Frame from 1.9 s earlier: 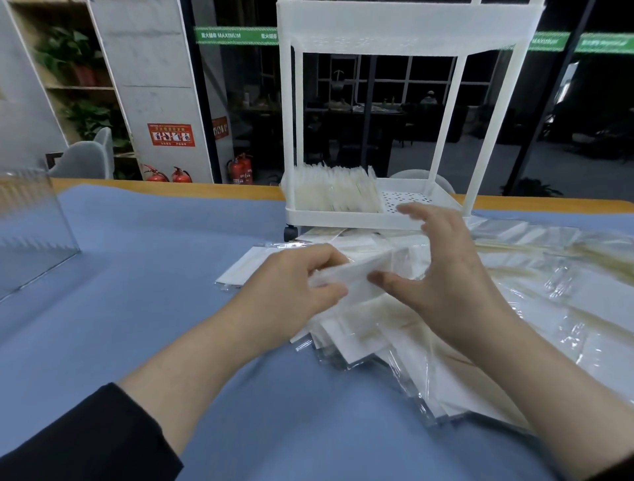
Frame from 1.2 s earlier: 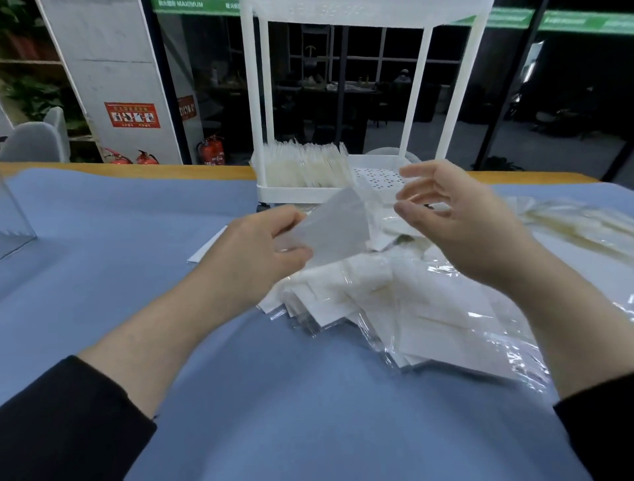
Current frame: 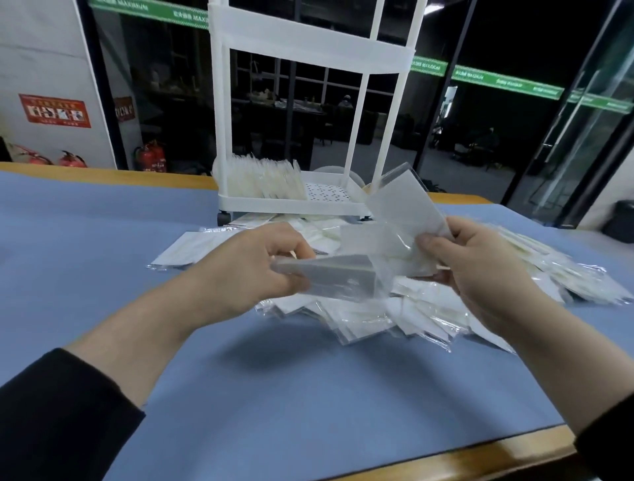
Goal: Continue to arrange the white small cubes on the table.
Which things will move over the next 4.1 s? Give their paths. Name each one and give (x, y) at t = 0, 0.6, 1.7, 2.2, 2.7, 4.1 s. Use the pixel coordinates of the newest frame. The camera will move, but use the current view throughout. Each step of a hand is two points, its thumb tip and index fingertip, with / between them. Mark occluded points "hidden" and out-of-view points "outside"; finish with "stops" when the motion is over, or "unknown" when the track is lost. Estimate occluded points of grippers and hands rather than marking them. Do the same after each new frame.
stack of white wrapped packets: (327, 277) (340, 297) (283, 344) (314, 325) (261, 323) (261, 332)
few white wrapped packets: (401, 223) (375, 248) hidden hidden hidden hidden
few white wrapped packets: hidden hidden hidden hidden (352, 297) (335, 271)
left hand: (310, 283)/(310, 274) (320, 304)/(329, 252) (287, 316)/(283, 297) (286, 340)/(291, 326) (226, 342)/(231, 312) (228, 336)/(217, 282)
right hand: (422, 238)/(408, 234) (407, 248)/(396, 265) (312, 353)/(296, 313) (382, 309)/(377, 278) (343, 332)/(343, 276) (339, 260)/(333, 267)

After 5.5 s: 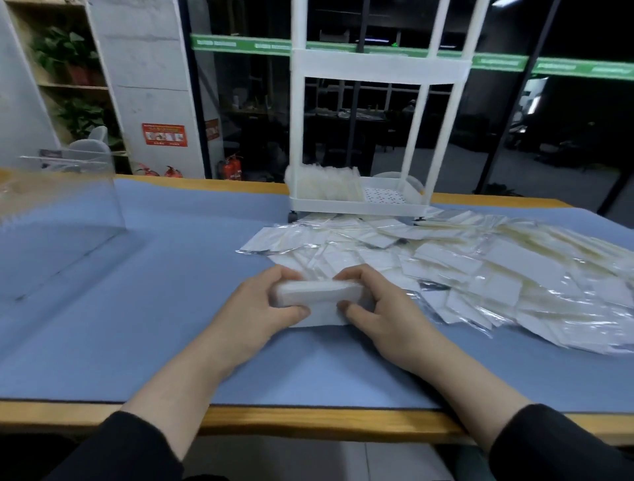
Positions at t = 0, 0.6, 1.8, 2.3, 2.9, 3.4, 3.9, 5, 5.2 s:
stack of white wrapped packets: (319, 300) (486, 297) (474, 295) (427, 266) (284, 259) (272, 280) (270, 273) (265, 289) (263, 293)
bunch of white wrapped packets: hidden (547, 264) (551, 250) (567, 182) (309, 199) (300, 239) hidden hidden hidden
left hand: (307, 309)/(306, 281) (463, 310)/(464, 292) (449, 308)/(453, 275) (419, 291)/(408, 258) (271, 273)/(269, 249) (257, 290)/(240, 224) (258, 294)/(244, 239) (240, 242)/(245, 253) (231, 253)/(240, 249)
right hand: (342, 304)/(336, 286) (563, 285)/(562, 261) (586, 231)/(576, 247) (633, 159)/(613, 180) (328, 223)/(323, 223) (326, 251)/(311, 247) (294, 269)/(298, 227) (268, 297)/(276, 247) (272, 303)/(275, 252)

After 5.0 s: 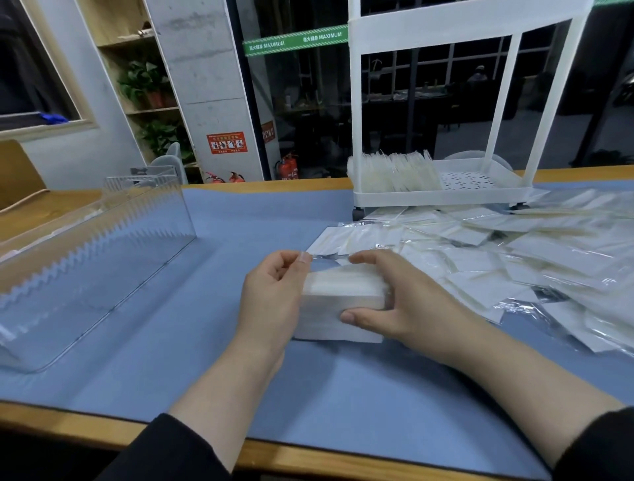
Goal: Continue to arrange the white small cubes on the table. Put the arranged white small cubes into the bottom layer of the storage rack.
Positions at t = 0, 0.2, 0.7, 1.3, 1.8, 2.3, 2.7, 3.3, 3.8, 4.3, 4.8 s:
stack of white wrapped packets: (339, 304) (337, 308) (340, 301) (352, 289) (367, 275) (476, 155) (478, 146) (460, 171) (451, 175) (452, 174) (446, 167)
left hand: (307, 250)/(314, 262) (298, 263)/(308, 257) (295, 239)/(327, 264) (342, 308)/(323, 246) (348, 288)/(344, 249) (367, 147)/(363, 141) (343, 140)/(346, 138) (373, 157)/(376, 155) (368, 150)/(373, 146) (363, 146)/(371, 143) (316, 143)/(327, 144)
right hand: (343, 315)/(348, 254) (348, 322)/(348, 260) (358, 317)/(349, 268) (371, 309)/(362, 274) (386, 290)/(381, 260) (479, 159)/(497, 163) (478, 141)/(494, 140) (456, 161)/(475, 157) (450, 155)/(465, 162) (475, 149)/(479, 130) (452, 136)/(446, 142)

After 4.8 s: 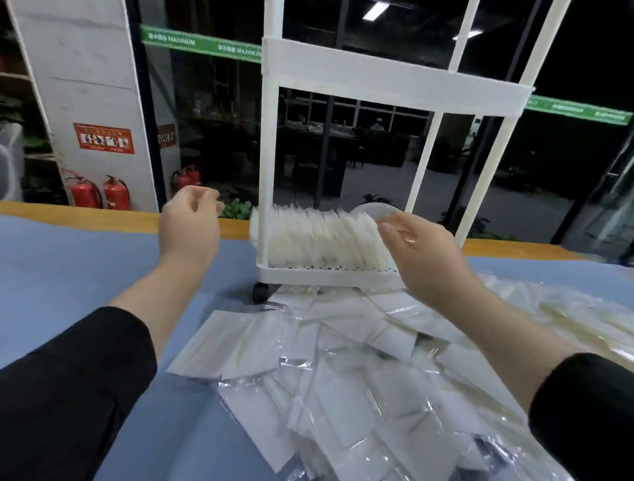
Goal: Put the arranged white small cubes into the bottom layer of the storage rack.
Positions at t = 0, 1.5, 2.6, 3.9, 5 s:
second stack of white wrapped packets: hidden hidden (359, 378) (283, 334) (305, 323)
left hand: (206, 191)/(222, 196) (285, 335)/(291, 311) (335, 373)/(332, 401) (284, 320)/(304, 314) (301, 340)/(306, 325)
right hand: (385, 220)/(375, 221) (325, 281)/(323, 264) (367, 380)/(363, 404) (414, 325)/(409, 356) (419, 348)/(414, 358)

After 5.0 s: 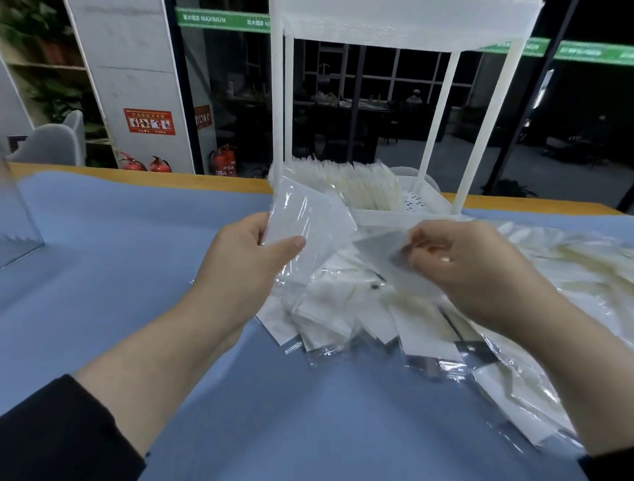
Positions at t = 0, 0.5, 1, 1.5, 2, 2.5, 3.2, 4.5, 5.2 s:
second stack of white wrapped packets: (305, 226) (336, 246) (328, 280) (343, 287) (328, 246) (336, 245) (364, 312) (128, 215) (181, 222)
white wrapped packet: (396, 260) (371, 239) hidden hidden hidden hidden hidden hidden hidden
white wrapped packet: hidden hidden hidden (429, 339) (423, 323) (442, 234) hidden hidden hidden
left hand: (302, 240)/(306, 229) (345, 249)/(325, 223) (271, 159)/(278, 156) (325, 294)/(322, 291) (304, 257)/(299, 264) (318, 260)/(315, 255) (346, 312)/(353, 272) (88, 235)/(85, 210) (152, 231)/(145, 218)
right hand: (404, 249)/(400, 257) (386, 226)/(362, 234) (349, 291)/(335, 277) (360, 279)/(356, 258) (417, 366)/(399, 301) (439, 207)/(437, 220) (368, 311)/(361, 260) (245, 246)/(247, 256) (252, 222)/(231, 212)

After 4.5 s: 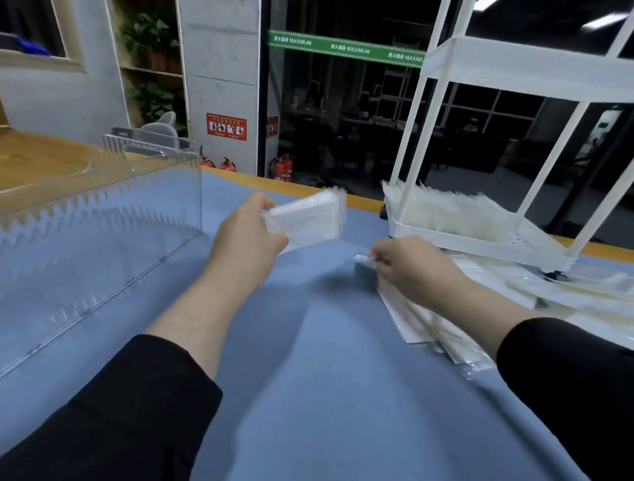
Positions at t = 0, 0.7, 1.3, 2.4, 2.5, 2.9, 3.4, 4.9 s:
second stack of white wrapped packets: (305, 220) (362, 233) (326, 245) (366, 277) (364, 279) (359, 284) (367, 285) (497, 286)
left hand: (273, 232)/(276, 211) (336, 237)/(339, 226) (318, 249)/(317, 239) (358, 281)/(346, 220) (377, 267)/(357, 227) (364, 262)/(360, 255) (340, 290)/(345, 277) (487, 275)/(487, 273)
right hand: (384, 259)/(383, 268) (420, 241)/(403, 230) (416, 266)/(424, 284) (378, 300)/(372, 266) (375, 298)/(365, 274) (381, 288)/(372, 269) (509, 351)/(482, 296) (531, 268)/(530, 274)

